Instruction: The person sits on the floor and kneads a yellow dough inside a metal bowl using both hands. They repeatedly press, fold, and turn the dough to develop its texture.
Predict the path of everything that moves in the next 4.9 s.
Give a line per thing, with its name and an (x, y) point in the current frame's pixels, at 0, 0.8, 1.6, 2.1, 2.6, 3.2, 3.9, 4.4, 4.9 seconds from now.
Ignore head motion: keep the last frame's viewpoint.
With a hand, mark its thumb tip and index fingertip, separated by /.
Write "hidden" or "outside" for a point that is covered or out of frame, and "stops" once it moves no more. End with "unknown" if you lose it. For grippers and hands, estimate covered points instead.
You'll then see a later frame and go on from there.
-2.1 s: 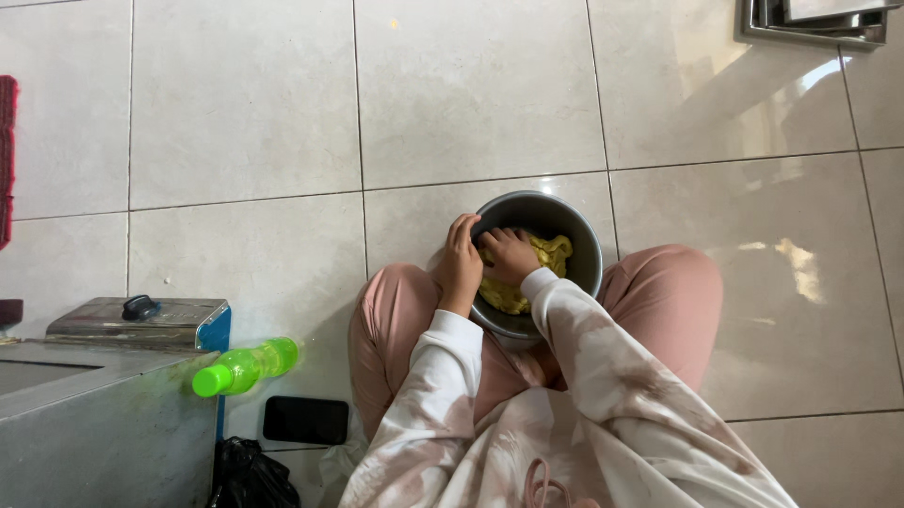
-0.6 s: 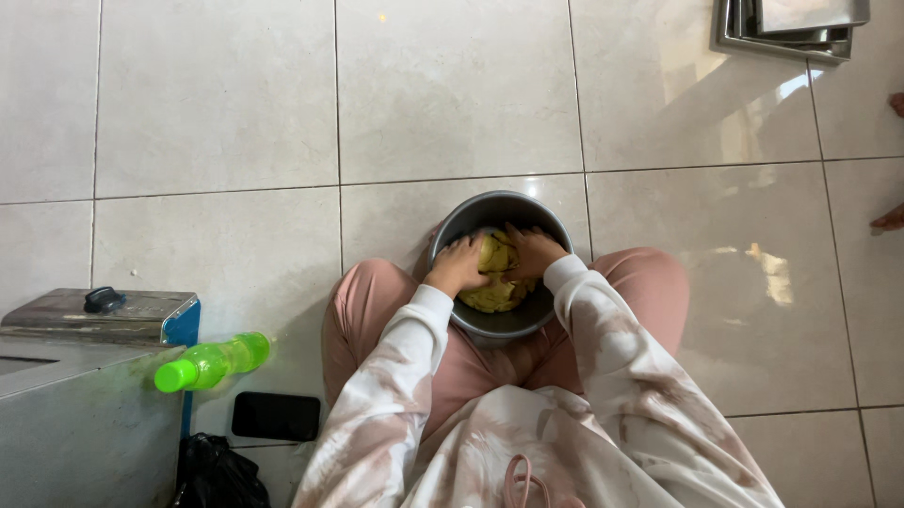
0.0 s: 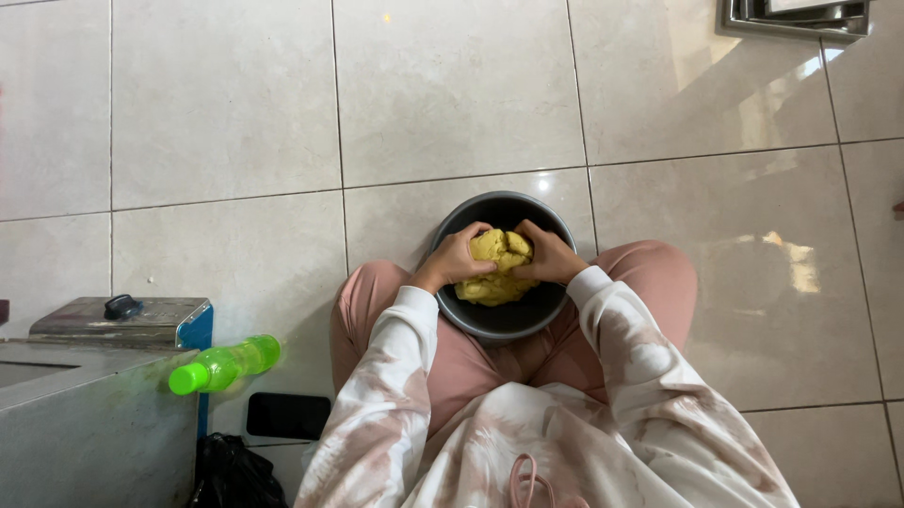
left hand: (497, 265)/(494, 231) (482, 260)/(491, 249) (489, 254)/(485, 231) (491, 252)/(494, 233) (481, 244)/(490, 227) (444, 243)/(457, 220) (438, 236)/(447, 207) stops
right hand: (512, 273)/(513, 237) (532, 261)/(525, 253) (516, 256)/(507, 230) (511, 259)/(507, 229) (512, 244)/(509, 219) (475, 274)/(471, 247) (450, 269)/(452, 246) (515, 256)/(518, 229) (503, 263)/(514, 240)

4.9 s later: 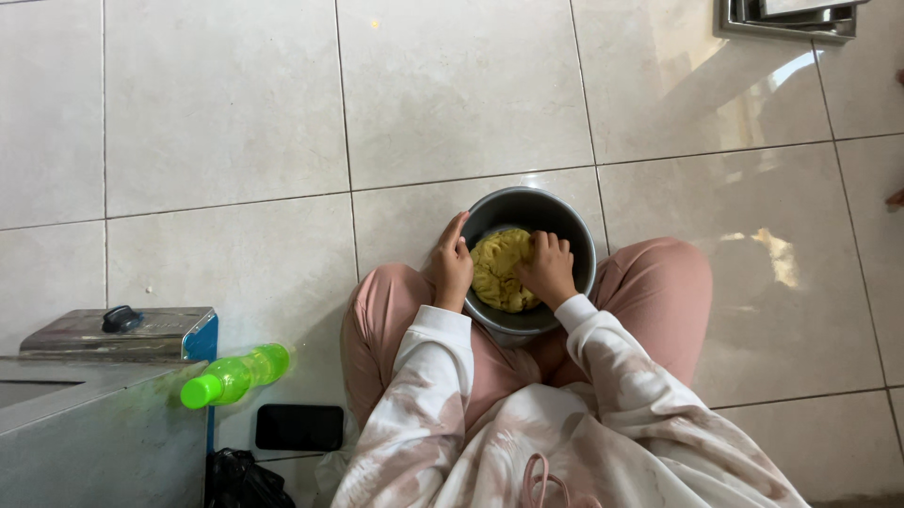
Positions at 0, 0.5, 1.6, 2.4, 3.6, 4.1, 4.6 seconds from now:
yellow dough: (507, 270) (510, 267) (526, 264) (528, 265) (521, 273) (523, 242) (521, 265)
left hand: (460, 236)/(466, 209) (463, 237)/(469, 209) (462, 235)/(468, 208) (465, 237)/(470, 210) (526, 274)/(501, 241) (505, 262)/(508, 242) (512, 308)/(517, 286)
right hand: (523, 265)/(533, 242) (512, 258)/(536, 230) (473, 267)/(475, 250) (476, 261)/(478, 252) (530, 272)/(532, 238) (546, 259)/(550, 253) (547, 304)/(538, 298)

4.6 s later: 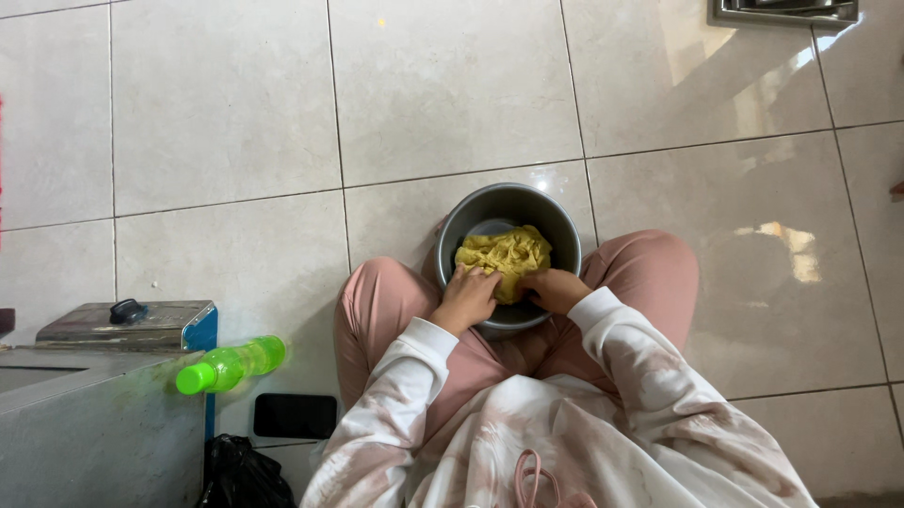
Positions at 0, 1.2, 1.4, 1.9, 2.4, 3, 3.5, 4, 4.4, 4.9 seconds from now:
left hand: (495, 301)/(501, 279) (487, 261)/(493, 245) (475, 240)/(482, 230) (450, 235)/(462, 225) (446, 232)/(460, 223) (445, 233)/(457, 222) (443, 235)/(456, 217) (443, 228)/(452, 212) (447, 227)/(447, 204) (446, 226)/(447, 202)
right hand: (529, 296)/(521, 291) (520, 269)/(518, 236) (511, 253)/(508, 220) (483, 231)/(483, 224) (480, 256)/(479, 228) (475, 267)/(477, 249) (486, 253)/(510, 224) (494, 246)/(516, 224) (475, 243)/(483, 217) (497, 270)/(493, 255)

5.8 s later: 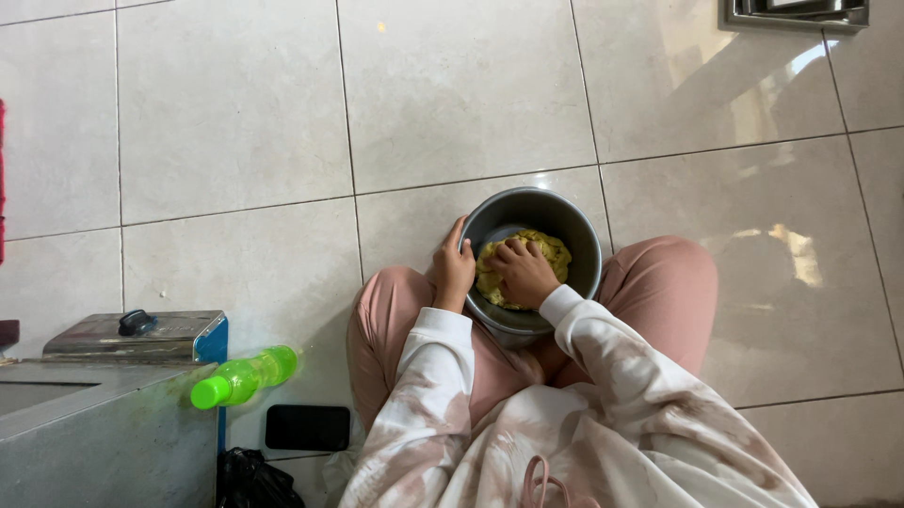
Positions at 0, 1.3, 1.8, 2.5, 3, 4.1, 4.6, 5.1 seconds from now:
yellow dough: (521, 268) (538, 264) (514, 261) (540, 264) (519, 268) (523, 257) (525, 258) (512, 264)
left hand: (465, 237)/(466, 212) (561, 270)/(557, 238) (559, 274)/(565, 241) (510, 250)/(515, 232) (510, 264)/(509, 244) (511, 285)/(513, 288) (482, 247)/(494, 249) (460, 240)/(459, 212)
right hand: (505, 278)/(494, 264) (579, 238)/(580, 211) (580, 237)/(581, 209) (572, 236)/(562, 216) (517, 274)/(533, 229) (535, 300)/(533, 295) (516, 272)/(516, 265) (507, 250)/(513, 234)

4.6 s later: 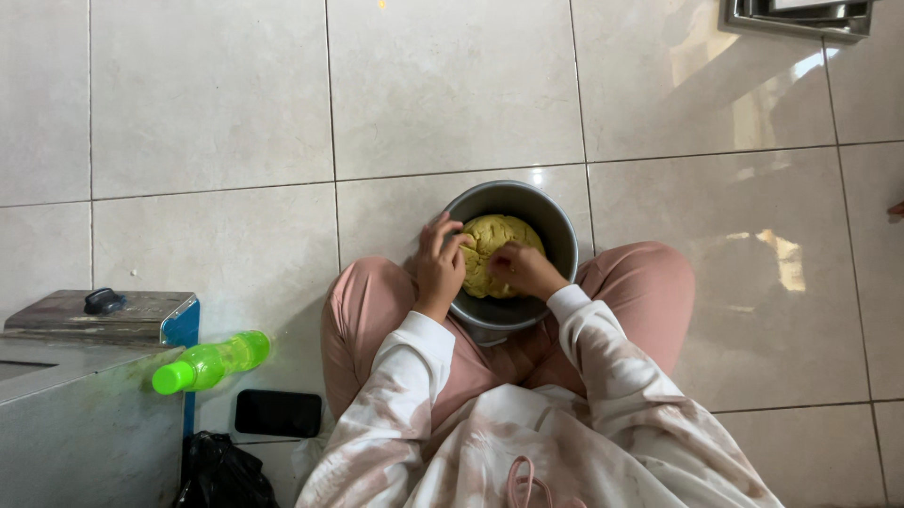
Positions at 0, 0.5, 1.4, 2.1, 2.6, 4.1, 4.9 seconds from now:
left hand: (454, 243)/(466, 246) (434, 234)/(433, 206) (438, 237)/(439, 207) (440, 234)/(441, 205) (439, 235)/(440, 206) (459, 235)/(479, 219) (530, 276)/(534, 264)
right hand: (490, 269)/(491, 261) (483, 246)/(490, 230) (481, 264)/(476, 249) (468, 277)/(472, 260) (494, 249)/(518, 223) (561, 211)/(558, 194) (552, 227)/(553, 198)

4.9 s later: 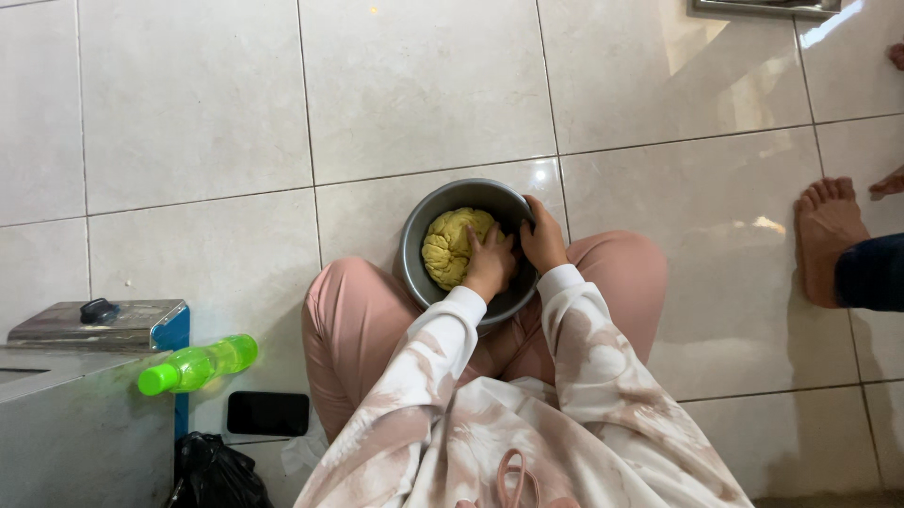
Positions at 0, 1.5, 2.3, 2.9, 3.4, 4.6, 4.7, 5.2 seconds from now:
yellow dough: (460, 248) (465, 254) (465, 259) (465, 264) (465, 269) stops
left hand: (505, 270)/(509, 259) (446, 260)/(449, 238) (449, 241)/(451, 216) (453, 240)/(454, 226) (453, 235)/(458, 231) (461, 238)/(460, 246) (459, 234)/(459, 241) (462, 235)/(459, 253)
right hand: (523, 221)/(523, 193) (462, 244)/(470, 208) (465, 234)/(464, 211) (461, 237)/(463, 218) (459, 236)/(467, 225) (475, 233)/(474, 232) (474, 229)/(471, 230) (483, 230)/(483, 247)

